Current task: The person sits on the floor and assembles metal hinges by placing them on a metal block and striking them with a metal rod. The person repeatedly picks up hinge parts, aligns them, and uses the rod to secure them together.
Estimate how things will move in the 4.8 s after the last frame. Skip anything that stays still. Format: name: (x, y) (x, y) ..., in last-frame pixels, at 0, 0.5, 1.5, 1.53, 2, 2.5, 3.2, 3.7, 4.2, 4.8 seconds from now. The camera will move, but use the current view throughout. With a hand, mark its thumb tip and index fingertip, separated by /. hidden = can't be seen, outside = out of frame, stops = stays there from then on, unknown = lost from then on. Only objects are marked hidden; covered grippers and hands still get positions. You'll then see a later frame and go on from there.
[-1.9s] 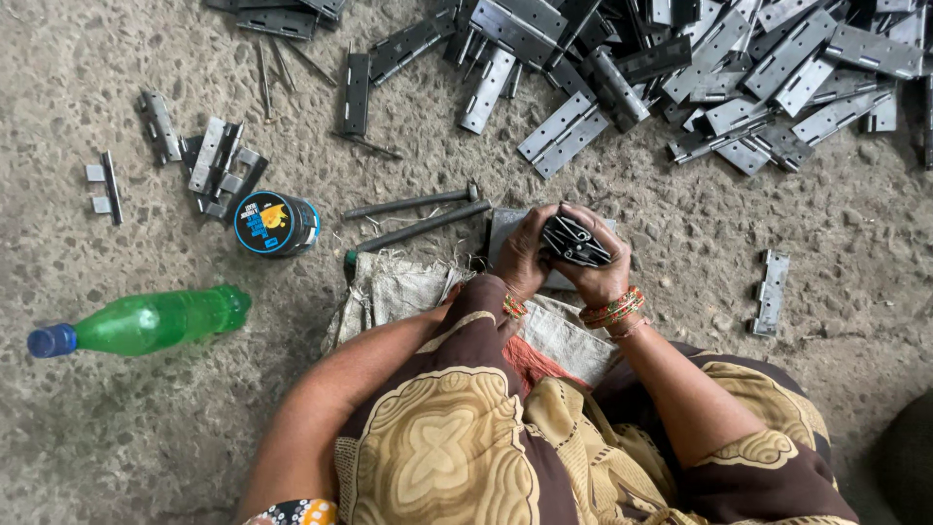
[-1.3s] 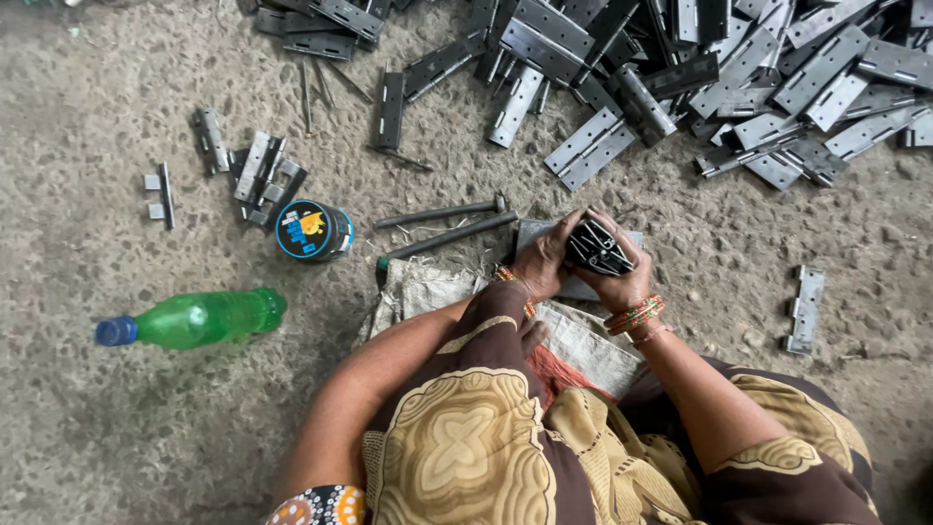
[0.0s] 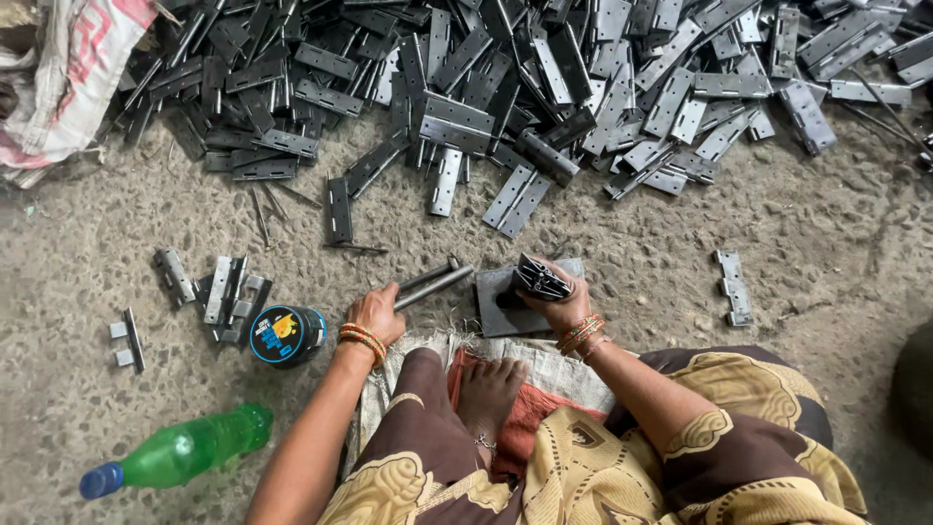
bunch of folded metal hinges: (541, 280) (526, 280) (519, 288) (519, 288) (529, 285) stops
thick metal striking rod: (423, 290) (446, 272) (515, 206) (512, 175) (528, 274) (359, 107) (452, 132) (535, 274) (281, 455) (359, 103)
left hand: (394, 313)/(391, 296) (418, 297)/(409, 293) (460, 266)/(464, 246) (442, 262)/(446, 238) (489, 307)/(484, 289) (400, 283)/(400, 237) (421, 262)/(424, 228) (500, 314)/(497, 299) (382, 388)/(377, 326) (368, 244)/(376, 209)
right hand: (518, 294)/(528, 262) (507, 292)/(514, 258) (504, 299)/(510, 267) stops

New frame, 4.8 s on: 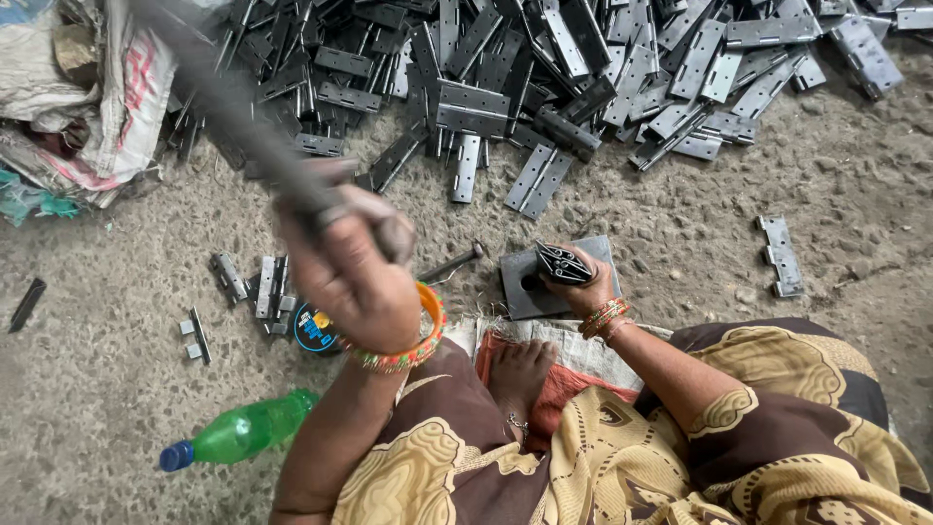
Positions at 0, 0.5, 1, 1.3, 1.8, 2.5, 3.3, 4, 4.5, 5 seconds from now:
thick metal striking rod: (245, 127) (570, 299) (409, 346) (530, 253) (514, 268) (243, 323) (263, 260) (446, 252) (502, 246) (494, 268)
left hand: (354, 240)/(364, 206) (536, 328)/(537, 320) (459, 321)/(465, 293) (508, 286)/(503, 293) (489, 314)/(495, 287) (412, 324)/(421, 296) (414, 297)/(421, 287) (480, 307)/(472, 295) (496, 291)/(500, 295) (497, 306)/(485, 316)

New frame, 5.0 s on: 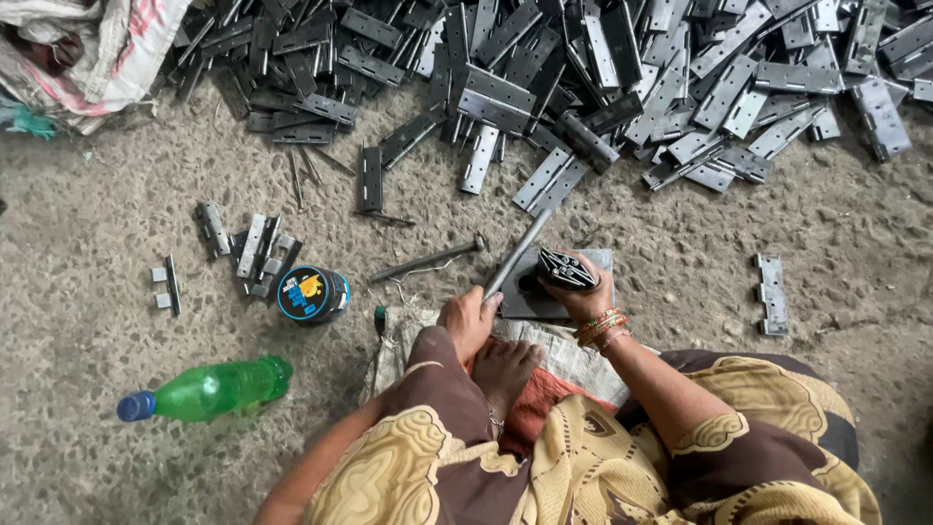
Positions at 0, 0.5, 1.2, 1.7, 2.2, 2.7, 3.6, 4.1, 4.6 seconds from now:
bunch of folded metal hinges: (566, 270) (587, 251) (591, 257) outside hidden hidden hidden hidden hidden
thick metal striking rod: (513, 258) (471, 259) (472, 246) stops
steel butt hinge: (550, 184) (550, 184) (550, 184) (550, 184) (550, 184) (550, 184) (560, 148) (562, 184) (559, 260)
left hand: (498, 297)/(484, 305) (442, 277)/(429, 267) (490, 302)/(494, 281) (538, 329)/(548, 301) (520, 322)/(522, 301) (458, 304)/(454, 289) (533, 179)/(517, 150) (543, 203)/(537, 200) (535, 264)/(532, 268)
right hand: (542, 279)/(553, 253) (565, 263)/(579, 244) (600, 238)/(599, 254) outside outside (712, 219)/(742, 192) (587, 220)/(584, 211) (582, 225)/(585, 222) (562, 261)/(571, 249)

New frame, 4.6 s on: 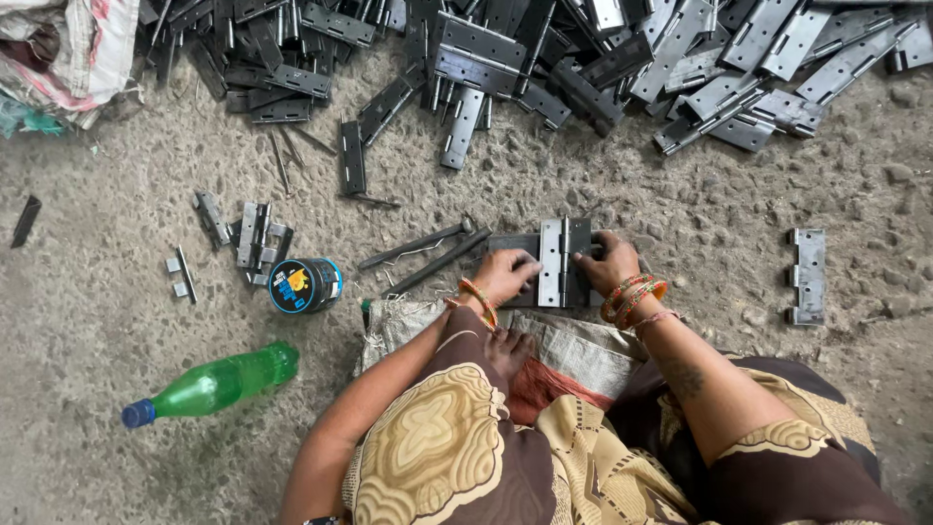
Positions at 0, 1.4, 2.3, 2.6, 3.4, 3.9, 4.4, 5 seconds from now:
shiny steel butt hinge: (462, 128) (429, 146) (542, 258) (553, 269) (544, 270) stops
dark metal hinge leaf: (585, 96) (585, 96) (585, 96) (585, 96) (581, 80) (551, 128) (598, 123) (308, 175)
left hand: (539, 265)/(537, 268) (444, 192)/(432, 176) (520, 262)/(516, 255) (529, 284)/(525, 279) (597, 122)/(609, 111) (506, 145)/(518, 139) (580, 151)/(589, 145) (396, 142)/(403, 98)
right hand: (576, 256)/(590, 240) (590, 228)/(590, 216) (552, 243)/(549, 236) (562, 255)/(569, 240) (561, 252)/(581, 223) (565, 253)/(580, 233) (567, 245)/(579, 224) (563, 244)/(575, 223)

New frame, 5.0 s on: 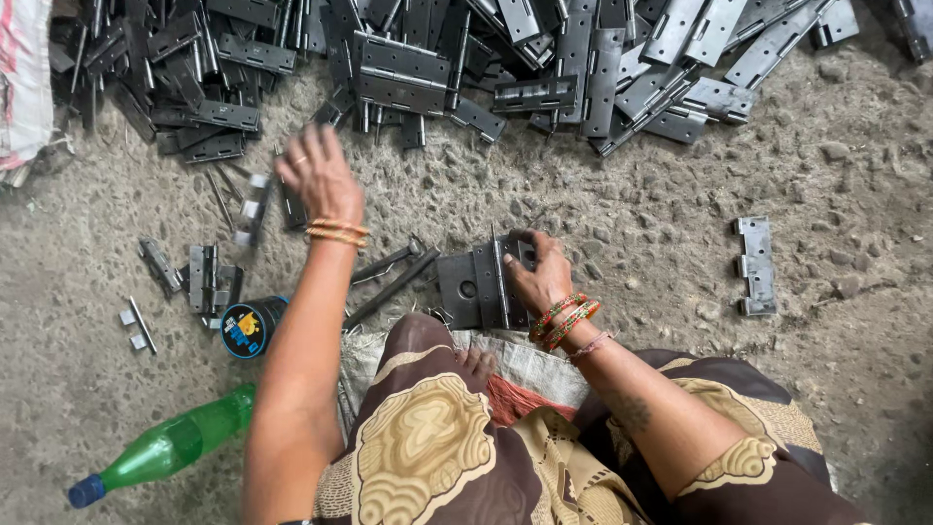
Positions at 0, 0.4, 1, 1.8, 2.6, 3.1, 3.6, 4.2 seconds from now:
dark metal hinge leaf: (252, 210) (204, 226) stops
dark steel butt hinge: (535, 95) (541, 79) (502, 166) (418, 283) (459, 288) (478, 291) (453, 275) (453, 275)
left hand: (327, 173)/(326, 128) (519, 94)/(531, 60) (489, 179)/(478, 178) (438, 302)/(424, 294) (459, 287)/(472, 286) (473, 314)/(464, 295) (426, 237)/(417, 220) (394, 90)/(355, 53)
right hand: (509, 261)/(521, 237) (513, 254)/(523, 230) (515, 255)/(525, 232) (521, 256)/(520, 239) (483, 269)/(485, 250) (501, 276)/(505, 260) (515, 252)/(515, 235) (508, 256)/(503, 240)

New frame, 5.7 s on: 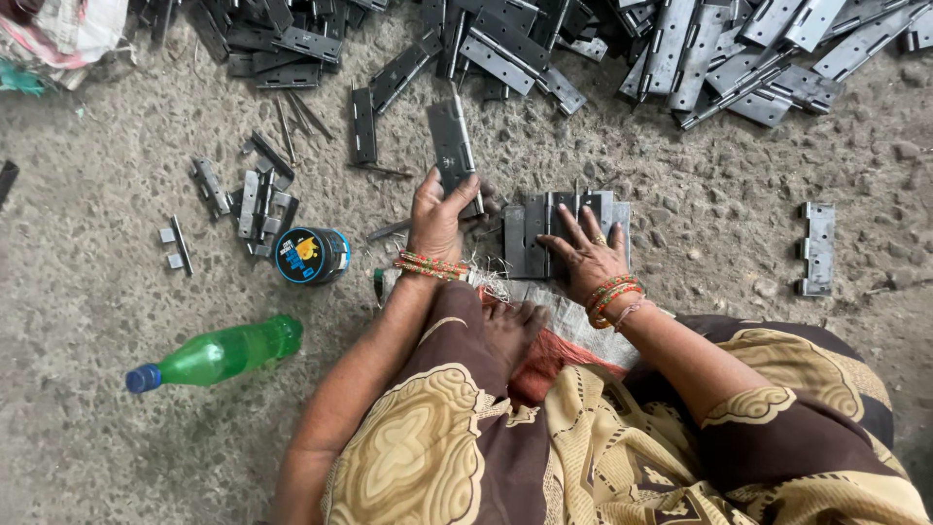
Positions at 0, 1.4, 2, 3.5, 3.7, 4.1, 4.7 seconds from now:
steel butt hinge: (585, 230) (585, 230) (585, 230) (585, 230) (585, 230) (606, 238) (631, 236)
shiny steel butt hinge: (554, 233) (554, 233) (554, 233) (554, 233) (554, 233) (584, 238) (616, 236)
dark steel butt hinge: (529, 238) (529, 238) (529, 238) (529, 238) (529, 238) (561, 237) (603, 224)
grey steel butt hinge: (455, 153) (567, 226) (557, 225) (566, 256) (529, 238) (538, 237) (587, 218)
left hand: (478, 179)/(473, 167) (551, 256)/(545, 248) (538, 250)/(538, 244) (535, 268)/(549, 262) (516, 250)/(522, 246) (531, 246)/(519, 249) (599, 254)/(586, 246)
right hand: (555, 286)/(539, 237) (564, 231)/(570, 221) (558, 236)/(557, 220) (582, 253)/(574, 240) (620, 191)/(620, 177) (626, 208)/(627, 216) (636, 196)/(647, 214)

